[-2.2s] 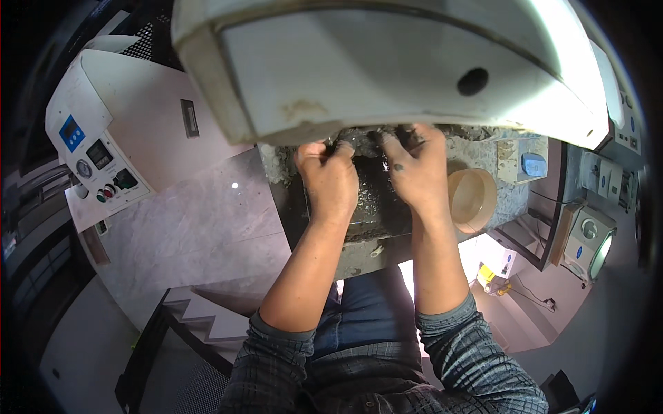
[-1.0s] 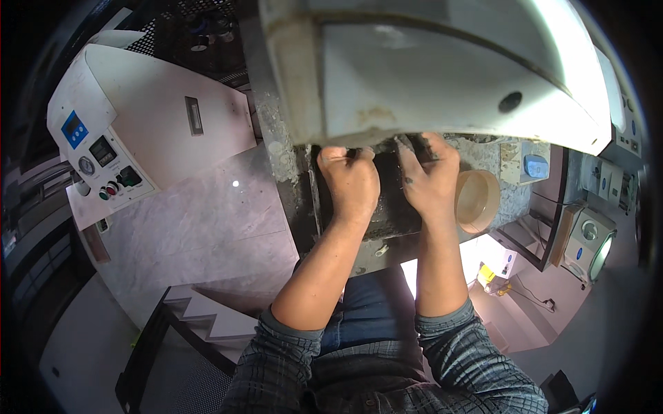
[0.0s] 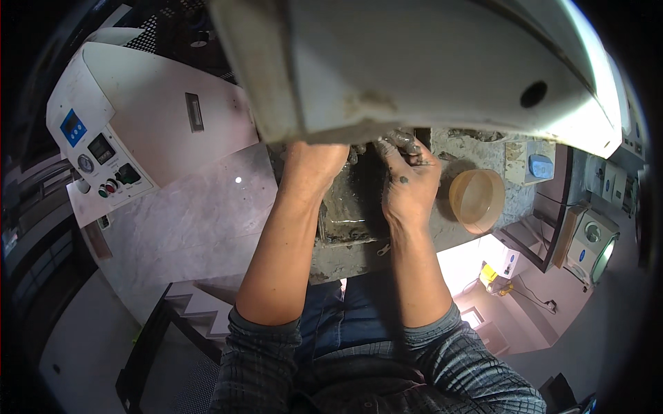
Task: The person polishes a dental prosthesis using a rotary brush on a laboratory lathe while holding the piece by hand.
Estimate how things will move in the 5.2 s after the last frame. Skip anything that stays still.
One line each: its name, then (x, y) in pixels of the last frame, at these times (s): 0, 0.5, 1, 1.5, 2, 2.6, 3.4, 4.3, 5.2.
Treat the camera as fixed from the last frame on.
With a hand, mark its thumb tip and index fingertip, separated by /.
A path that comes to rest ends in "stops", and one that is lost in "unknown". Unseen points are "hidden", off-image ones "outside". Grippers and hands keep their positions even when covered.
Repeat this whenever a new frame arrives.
pink partial denture: (367, 137) (365, 132) (358, 132) hidden hidden hidden (371, 150) (358, 155) hidden
left hand: (337, 118)/(349, 103) (335, 121)/(342, 107) (334, 121)/(341, 108) (337, 131)/(344, 119) (348, 148)/(354, 126) (359, 154)/(366, 135) (353, 149)/(360, 130) (334, 162)/(341, 140) (347, 161)/(351, 144)
right hand: (379, 139)/(380, 129) (372, 145)/(374, 131) (370, 141)/(372, 131) (377, 139)/(377, 129) (390, 149)/(392, 132) (399, 147)/(398, 131) (392, 147)/(388, 131) (379, 159)/(385, 132) (399, 161)/(395, 145)

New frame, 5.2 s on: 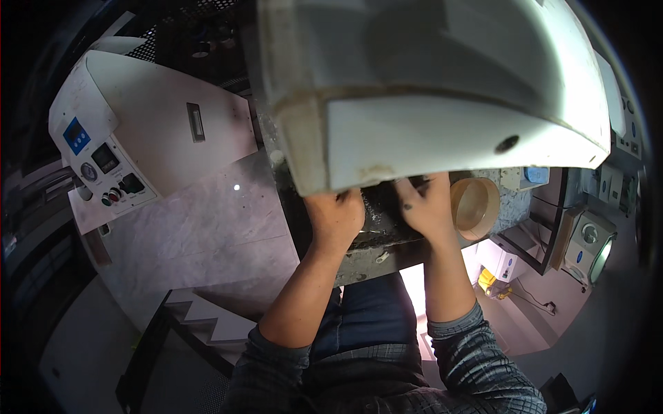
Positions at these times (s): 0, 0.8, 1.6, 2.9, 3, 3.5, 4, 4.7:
pink partial denture: hidden hidden (376, 162) (367, 132) (372, 132) (383, 134) (378, 132) (383, 134)
left hand: (346, 172)/(349, 156) (366, 161)/(370, 143) (345, 151)/(352, 135) (354, 135)/(369, 117) (360, 130)/(376, 115) (368, 123)/(379, 125) (364, 129)/(373, 117) (367, 130)/(380, 117)
right hand: (396, 172)/(392, 156) (405, 151)/(402, 151) (397, 144)/(389, 138) (384, 149)/(383, 139) (390, 147)/(390, 138) (399, 148)/(398, 140) stops

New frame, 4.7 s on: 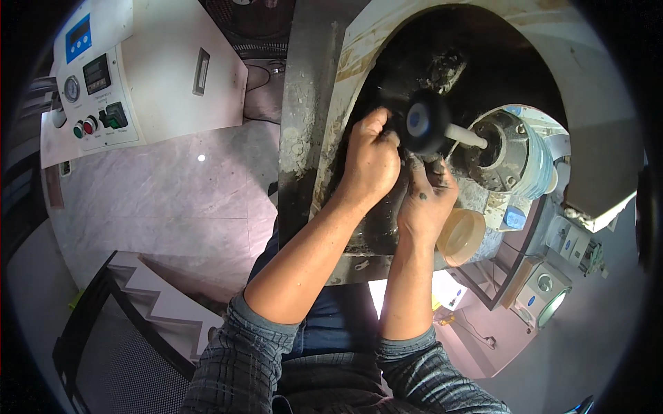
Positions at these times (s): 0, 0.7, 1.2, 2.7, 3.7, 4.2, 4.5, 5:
left hand: (391, 136)/(409, 129) (395, 118)/(406, 120) (391, 160)/(401, 151) (392, 153)/(397, 129) (395, 137)/(399, 118) (396, 145)/(407, 127) (395, 139)/(408, 117) (393, 158)/(395, 136)
right hand: (413, 163)/(415, 152) (406, 156)/(410, 145) (405, 178)/(410, 165) (406, 168)/(411, 158) (408, 152)/(409, 141) (412, 159)/(413, 151) (410, 155)/(412, 146) (407, 172)/(413, 159)

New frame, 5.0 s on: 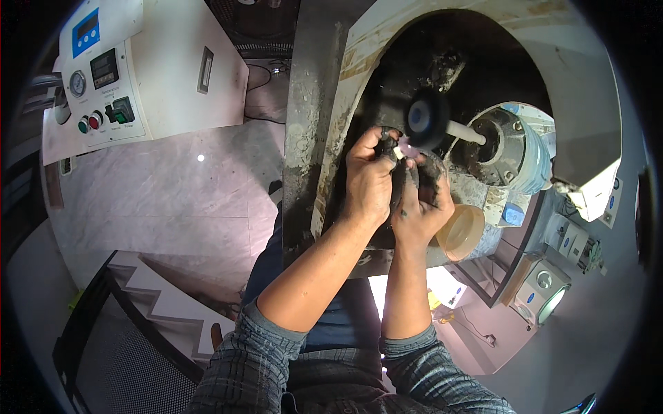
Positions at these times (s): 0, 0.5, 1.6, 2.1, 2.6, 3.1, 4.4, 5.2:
left hand: (395, 155)/(397, 134) (399, 146)/(409, 129) (401, 147)/(408, 143) (399, 142)/(406, 127) (398, 155)/(400, 137) (402, 149)/(404, 133) (397, 146)/(401, 129) (396, 149)/(400, 129)
right hand: (408, 169)/(414, 157) (411, 159)/(413, 149) (409, 162)/(413, 155) (412, 155)/(415, 146) (413, 161)/(417, 151) (415, 161)/(417, 151) (412, 157)/(414, 147) (413, 156)/(415, 144)

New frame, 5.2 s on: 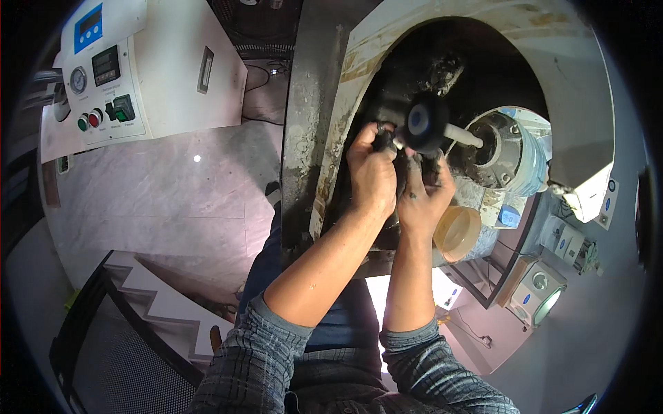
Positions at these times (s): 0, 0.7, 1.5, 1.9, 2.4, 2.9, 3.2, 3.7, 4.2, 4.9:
pink partial denture: (401, 143) (399, 139) (385, 181) (376, 190) (370, 188) (374, 186) (378, 172) hidden hidden hidden
left hand: (396, 151)/(399, 132) (393, 142)/(399, 132) (364, 200)/(373, 182) (355, 208)/(368, 188) (351, 205)/(354, 184) (357, 201)/(360, 186) (360, 178)/(370, 168) (355, 125)/(362, 114) (367, 127)/(371, 111) (343, 158)/(352, 147)
right hand: (412, 159)/(414, 148) (411, 155)/(412, 145) (408, 188)/(414, 172) (365, 194)/(378, 149) (372, 232)/(367, 211) (418, 228)/(426, 199) (400, 193)/(399, 169) (398, 164)/(395, 156) (393, 166)/(394, 155) (390, 170)/(401, 149)

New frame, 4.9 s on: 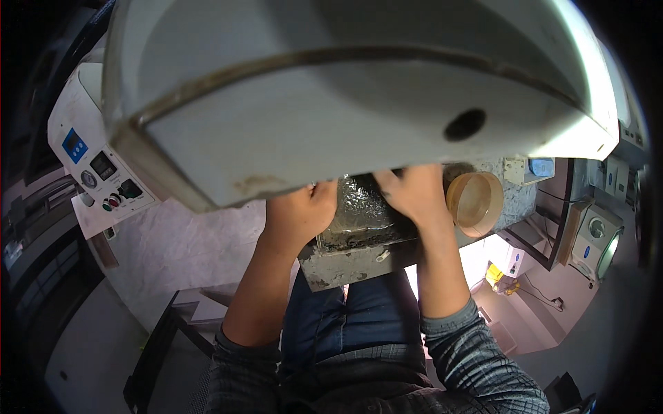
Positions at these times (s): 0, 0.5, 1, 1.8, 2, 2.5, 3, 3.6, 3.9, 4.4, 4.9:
left hand: (321, 165)/(326, 151) (323, 177)/(331, 171) (338, 154)/(341, 142) (344, 148)/(345, 139) (337, 170)/(341, 158) (343, 163)/(343, 153) (335, 159)/(335, 152) (308, 159)/(318, 142) (322, 170)/(333, 156) (332, 146)/(340, 142) (339, 154)/(343, 143)
right hand: (375, 159)/(380, 134) (366, 217)/(356, 191) (389, 163)/(387, 152) (390, 164)/(390, 147) (399, 175)/(398, 163) (391, 169)/(393, 154) (391, 164)/(392, 153) (364, 188)/(369, 152) (381, 224)/(373, 199) (384, 166)/(382, 155) (385, 164)/(388, 150)

